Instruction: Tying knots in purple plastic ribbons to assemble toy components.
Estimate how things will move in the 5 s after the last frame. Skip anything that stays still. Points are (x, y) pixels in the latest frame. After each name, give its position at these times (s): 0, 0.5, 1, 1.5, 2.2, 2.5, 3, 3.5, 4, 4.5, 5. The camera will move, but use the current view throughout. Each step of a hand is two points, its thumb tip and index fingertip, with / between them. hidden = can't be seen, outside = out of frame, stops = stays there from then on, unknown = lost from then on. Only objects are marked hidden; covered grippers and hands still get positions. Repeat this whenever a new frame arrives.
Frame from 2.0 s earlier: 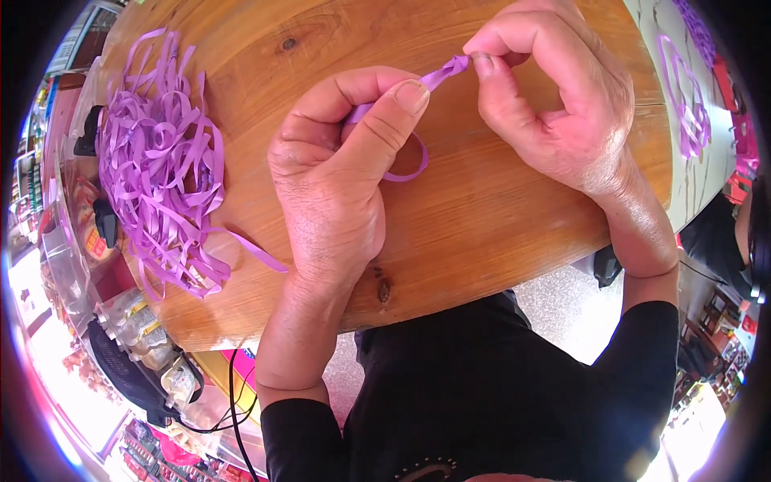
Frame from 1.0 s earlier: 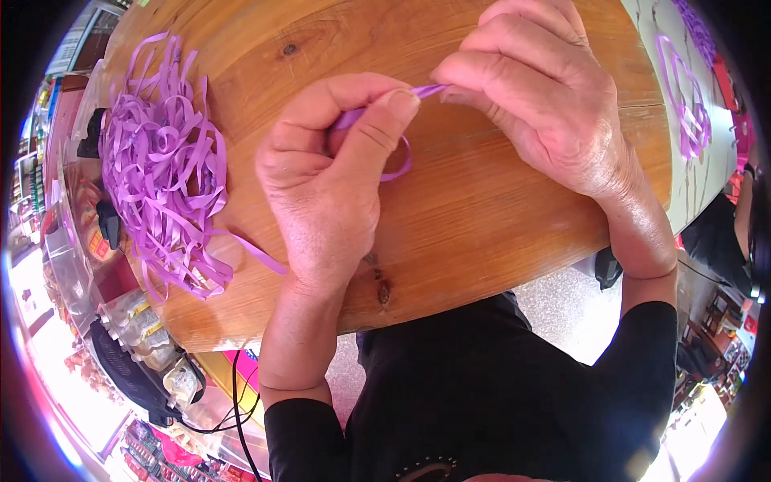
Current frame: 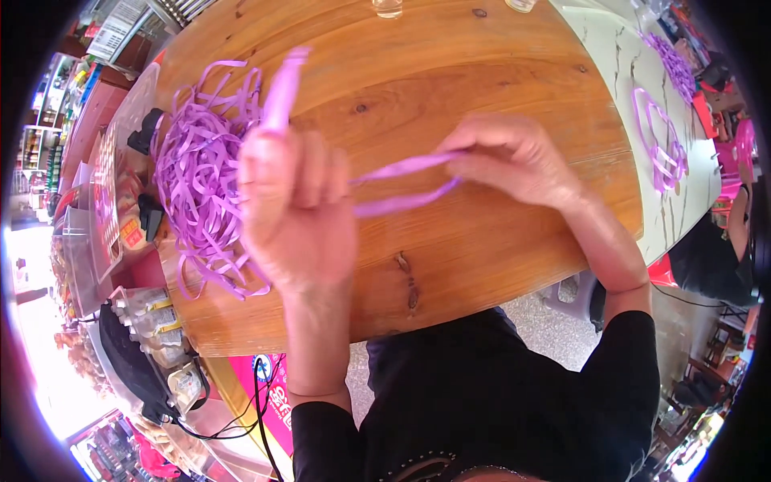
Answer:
purple ribbon with clasp: (404, 167) (372, 149) (446, 151) (410, 151) (435, 143) (456, 145) (449, 134) (450, 149) (456, 158) (449, 151) (457, 150)
left hand: (261, 151)/(264, 150) (183, 193)/(183, 191) (419, 160)/(421, 152) (419, 146)/(413, 112) (416, 144)/(414, 140) (447, 151)/(441, 137) (457, 155)/(452, 143) (445, 156)/(450, 148) (452, 156)/(452, 150) stops
right hand: (454, 177)/(437, 152) (484, 133)/(467, 117) (474, 147)/(462, 130) (473, 140)/(458, 125) (476, 154)/(466, 140) (471, 164)/(451, 148) (470, 147)/(453, 129) (469, 160)/(452, 140) (487, 161)/(472, 133) (479, 159)/(475, 140) (481, 159)/(477, 155)

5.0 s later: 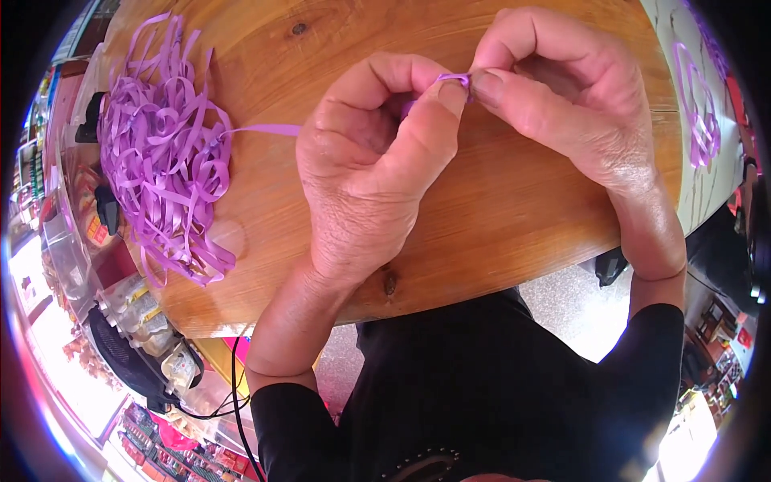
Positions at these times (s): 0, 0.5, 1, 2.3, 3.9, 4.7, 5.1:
purple ribbon with clasp: (453, 80) (445, 72) (450, 77) (462, 78) (443, 77) (475, 92) (486, 88)
left hand: (448, 92)/(446, 75) (445, 90)/(443, 62) (428, 86)/(446, 66) (424, 100)/(449, 74) (423, 96)/(449, 70) (471, 112)/(477, 85) (465, 115)/(471, 77)
right hand: (496, 96)/(489, 88) (517, 86)/(498, 39) (497, 86)/(478, 31) (509, 94)/(496, 56) (498, 86)/(495, 71) (513, 84)/(518, 76) (519, 71)/(531, 62)

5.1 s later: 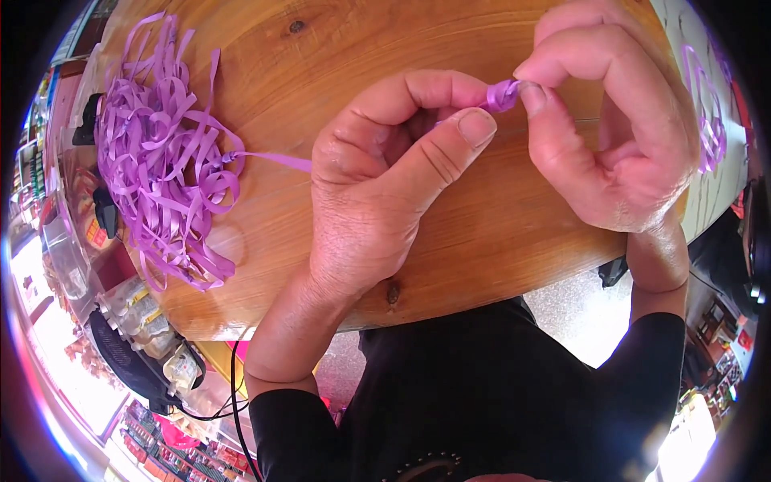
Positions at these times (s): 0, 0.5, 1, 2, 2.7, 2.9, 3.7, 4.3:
purple ribbon with clasp: (501, 95) (478, 93) (464, 113) (445, 73) (427, 134) (456, 176) (238, 53) (229, 114)
left hand: (477, 124)/(483, 81) (456, 108)/(458, 81) (444, 125)/(447, 101) (445, 110)/(439, 94) (437, 180)/(389, 46) (487, 188)/(435, 41) (111, 250)/(107, 233) (129, 313)/(124, 306)
right hand: (538, 79)/(552, 70) (518, 100)/(499, 28) (518, 127)/(512, 81) outside (500, 154)/(465, 57) (493, 205)/(455, 146) outside unknown

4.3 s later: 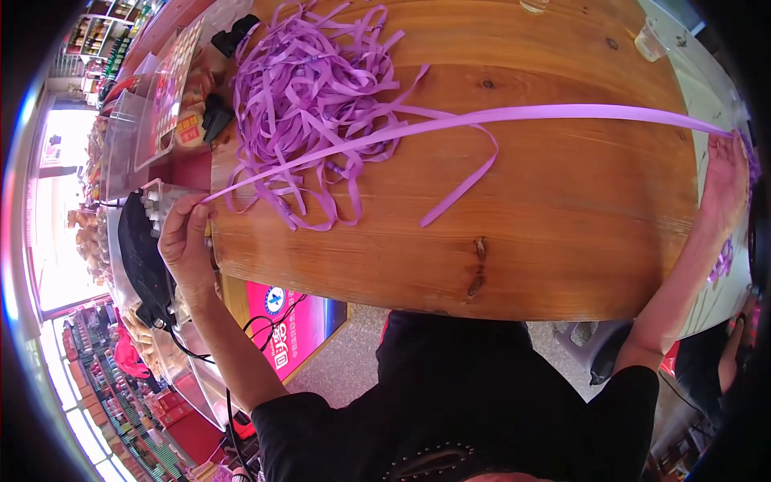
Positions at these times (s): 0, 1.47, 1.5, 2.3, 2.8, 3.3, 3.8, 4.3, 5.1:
purple ribbon with clasp: (482, 116) (550, 168) (554, 167) (581, 180) (588, 196) (582, 200) (580, 209) (575, 155) (572, 157)
left hand: (205, 205)/(205, 196) (489, 160)/(501, 148) (495, 163)/(506, 152) (570, 192)/(575, 177) (573, 204)/(583, 188) (571, 208)/(580, 190) (570, 219)/(578, 200) (575, 260)/(579, 237) (573, 253)/(576, 236)
right hand: (739, 149)/(732, 131) (657, 161)/(657, 120) (645, 166)/(647, 124) (601, 198)/(604, 170) (600, 207)/(605, 188) unknown

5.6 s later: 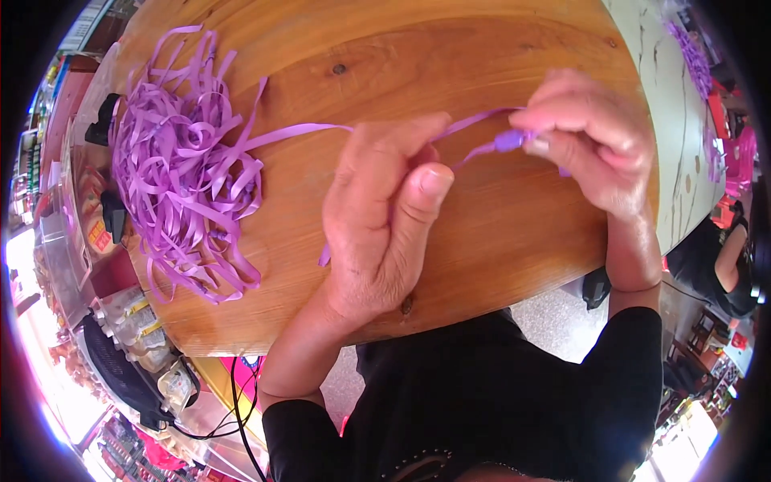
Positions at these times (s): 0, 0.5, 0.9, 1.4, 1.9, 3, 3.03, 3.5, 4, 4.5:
purple ribbon with clasp: (506, 141) (553, 54) (550, 47) stops
purple ribbon with clasp: (307, 128) (307, 128) (307, 128) (440, 84) (380, 64) (438, 120) (439, 121) (452, 115) (446, 121) (453, 149)
left hand: (433, 161)/(437, 126) (233, 94)/(236, 79) (166, 125)/(175, 98) (405, 114)/(392, 95) (306, 99)/(289, 94) (418, 122)/(413, 113) (417, 121)/(411, 110) (445, 149)/(445, 132) (447, 148)/(446, 142) (455, 157)/(456, 151)
right hand: (528, 147)/(520, 122) (633, 24)/(633, 7) (411, 95)/(405, 62) (522, 47)/(511, 50) (607, 82)/(595, 66) (500, 146)/(492, 129) (497, 153)/(489, 138) (475, 151)/(445, 116) (471, 150)/(459, 119) (485, 160)/(456, 134)

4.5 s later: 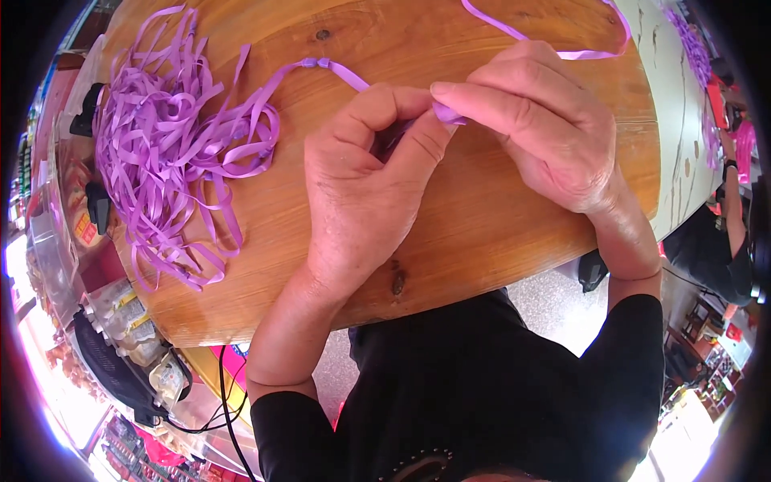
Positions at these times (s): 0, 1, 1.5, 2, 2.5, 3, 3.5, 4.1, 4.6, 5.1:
purple ribbon with clasp: (447, 113) (470, 115) (456, 107) (463, 129) (447, 119) (429, 114) (411, 100) (431, 104) (457, 156) (378, 74)
left hand: (449, 118)/(450, 112) (464, 129)/(464, 99) (452, 119)/(455, 94) (470, 148)/(473, 113) (444, 141)/(444, 107) (411, 134)/(413, 116) (393, 126)/(391, 101) (417, 130)/(417, 108) unknown
right hand: (483, 124)/(451, 91) (490, 105)/(485, 103) (486, 118)/(477, 98) (502, 110)/(497, 100) (491, 122)/(474, 74) (492, 130)/(474, 76) (510, 85)/(510, 44) (495, 113)/(485, 65) (513, 230)/(493, 181) (532, 78)/(514, 46)

